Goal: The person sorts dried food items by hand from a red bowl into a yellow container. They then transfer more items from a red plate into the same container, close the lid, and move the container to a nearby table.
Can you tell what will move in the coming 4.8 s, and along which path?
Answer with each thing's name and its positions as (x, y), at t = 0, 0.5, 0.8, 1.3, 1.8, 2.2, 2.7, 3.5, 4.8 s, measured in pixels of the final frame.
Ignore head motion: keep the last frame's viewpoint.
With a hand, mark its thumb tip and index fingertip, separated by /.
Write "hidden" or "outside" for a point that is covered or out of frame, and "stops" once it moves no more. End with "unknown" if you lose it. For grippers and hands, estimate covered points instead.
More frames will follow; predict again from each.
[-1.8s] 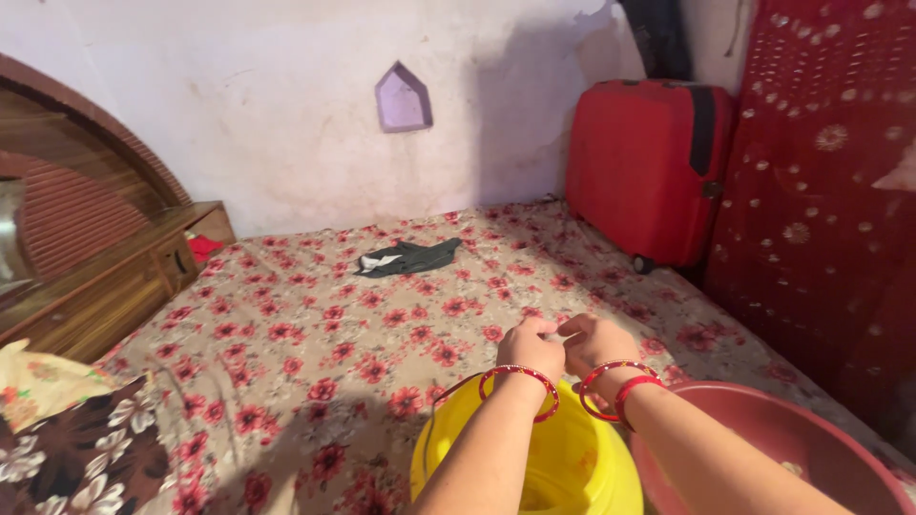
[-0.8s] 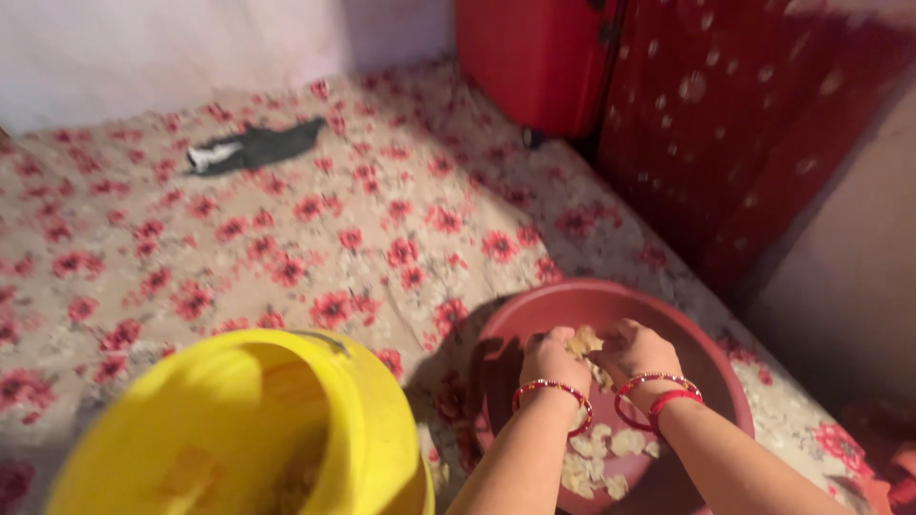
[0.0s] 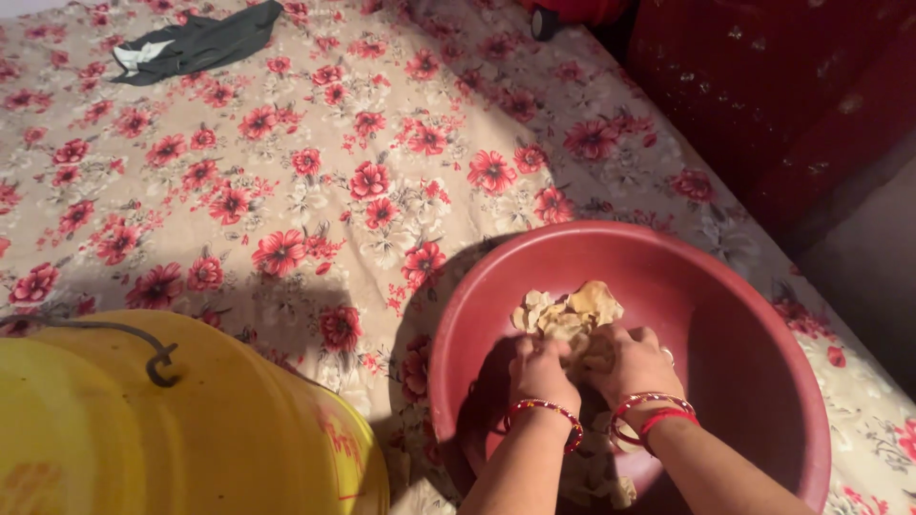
handful of dried chips: (584, 343) (594, 348) (617, 345) (312, 256) outside hidden hidden hidden hidden
handful of dried chips: (598, 465) (598, 465) (598, 465) (598, 465) (598, 465) (598, 465) (598, 465) (598, 465) (600, 431)
left hand: (558, 382)/(565, 352) (575, 370)/(574, 344) (579, 372)/(583, 340) (326, 306)/(328, 225) outside outside outside outside/(470, 404) (573, 445)/(585, 412)
right hand: (582, 379)/(601, 332) (594, 368)/(617, 318) (613, 383)/(645, 311) (325, 355)/(404, 130) outside outside outside (514, 463)/(573, 355) (599, 460)/(612, 415)

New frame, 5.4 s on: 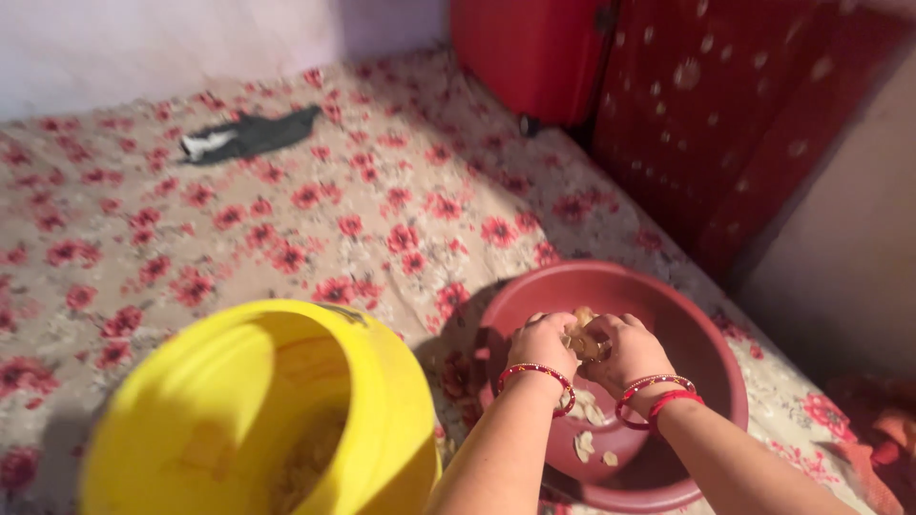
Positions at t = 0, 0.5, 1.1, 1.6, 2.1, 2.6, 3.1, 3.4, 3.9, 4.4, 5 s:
handful of dried chips: (584, 343) (457, 250) (216, 269) hidden hidden hidden hidden hidden hidden hidden hidden
handful of dried chips: (565, 335) (565, 335) (565, 335) (565, 335) (565, 335) (579, 334) (593, 332) (595, 359) (609, 351) (625, 290) (405, 246)
left hand: (569, 353)/(572, 321) (441, 261)/(451, 212) (230, 283)/(231, 232) (223, 297)/(228, 214) (462, 247)/(464, 187) (596, 311)/(589, 272) (586, 370)/(575, 317) (578, 370)/(585, 350) (583, 353)/(599, 335) (586, 300)/(606, 265) (365, 259)/(376, 209)
right hand: (584, 375)/(590, 331) (474, 290)/(481, 230) (269, 308)/(272, 247) (299, 292)/(298, 228) (515, 254)/(520, 207) (640, 311)/(635, 279) (589, 369)/(605, 328) (591, 386)/(605, 345) (609, 380)/(626, 333) (627, 322)/(647, 259) (411, 293)/(428, 196)

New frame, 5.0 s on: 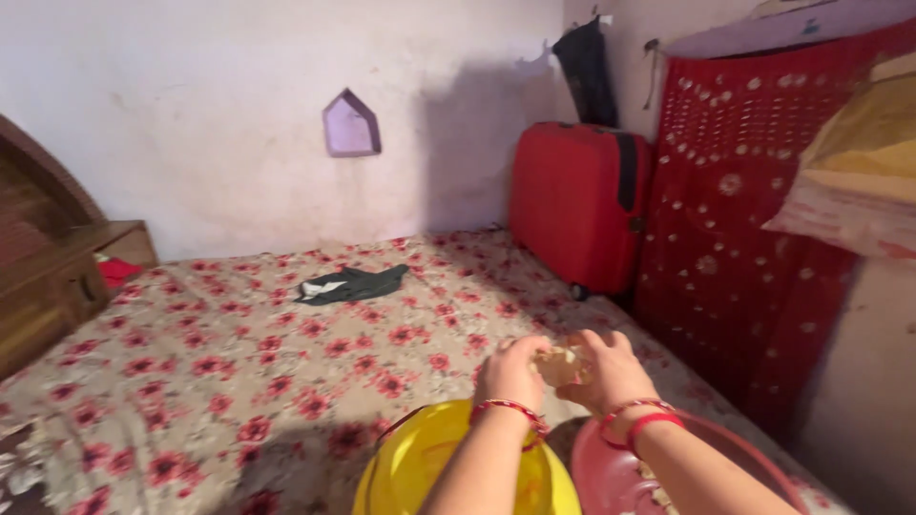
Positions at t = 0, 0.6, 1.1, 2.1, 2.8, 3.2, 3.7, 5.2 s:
handful of dried chips: (560, 365) (464, 427) (464, 483) hidden hidden hidden hidden hidden
handful of dried chips: outside outside outside outside outside outside outside (515, 382)
left hand: (534, 371)/(543, 342) (439, 444)/(446, 411) (445, 445)/(455, 412) (638, 410)/(646, 386) outside/(668, 501) outside outside (492, 375)/(505, 363)
right hand: (561, 394)/(570, 337) (469, 466)/(475, 398) (482, 478)/(474, 417) (670, 427)/(668, 388) outside outside outside (520, 391)/(520, 372)

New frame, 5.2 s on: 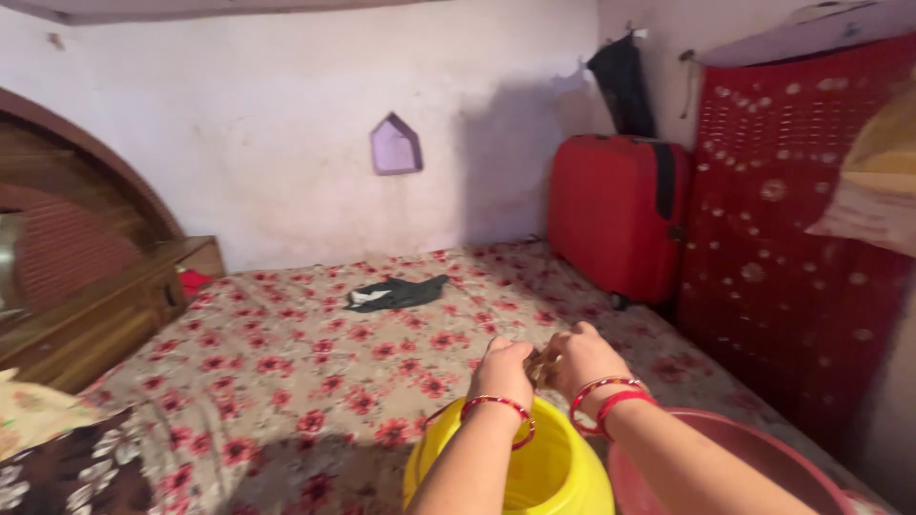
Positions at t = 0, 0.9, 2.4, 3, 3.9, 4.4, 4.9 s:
handful of dried chips: hidden hidden (721, 503) outside (677, 386) (544, 410) hidden
left hand: (521, 361)/(532, 351) (559, 386)/(551, 321) (712, 497)/(709, 472) (707, 499)/(707, 483) (665, 393)/(666, 369) (539, 436)/(538, 392) (571, 411)/(576, 396)
right hand: (546, 376)/(547, 360) (579, 406)/(584, 334) (738, 511)/(723, 479) (734, 514)/(718, 487) (685, 401)/(675, 369) (553, 437)/(546, 394) (588, 434)/(580, 397)

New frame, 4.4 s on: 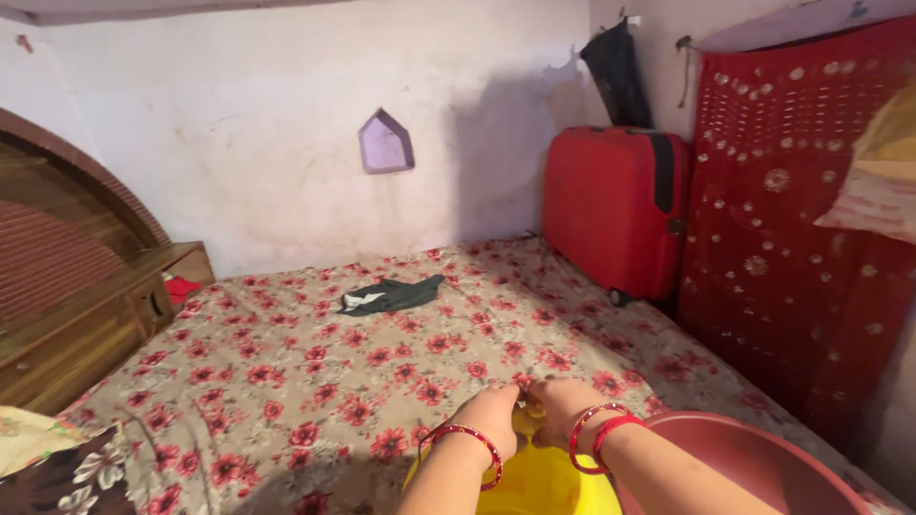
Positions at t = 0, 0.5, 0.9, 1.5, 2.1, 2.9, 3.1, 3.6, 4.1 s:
left hand: (520, 443)/(520, 398) (552, 417)/(558, 401) (658, 441)/(659, 419) (715, 512)/(720, 488) outside outside outside outside outside
right hand: (536, 444)/(529, 399) (571, 440)/(563, 401) (679, 453)/(668, 423) (744, 513)/(731, 495) outside outside outside outside outside

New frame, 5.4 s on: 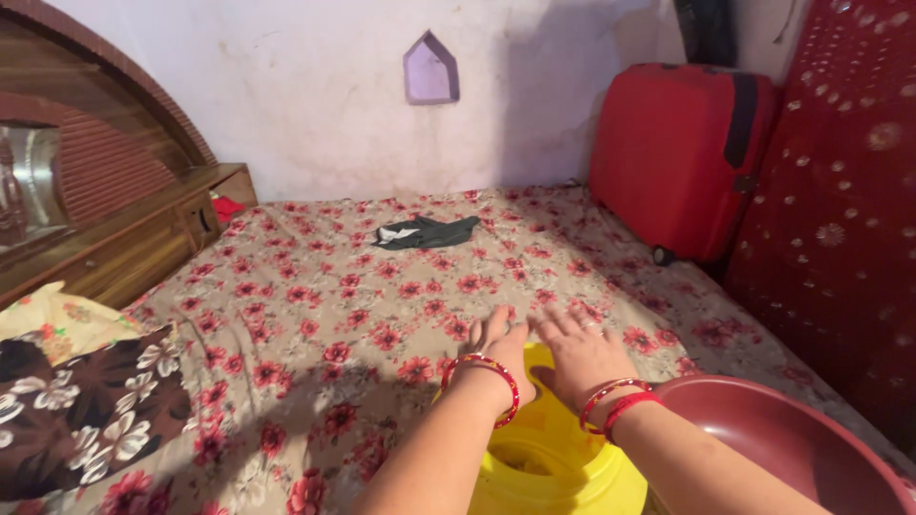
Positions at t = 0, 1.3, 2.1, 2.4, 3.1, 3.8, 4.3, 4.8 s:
left hand: (527, 394)/(522, 323) (534, 454)/(525, 375) outside/(497, 513) outside outside unknown
right hand: (541, 377)/(538, 315) (557, 442)/(542, 370) outside/(527, 501) outside outside unknown

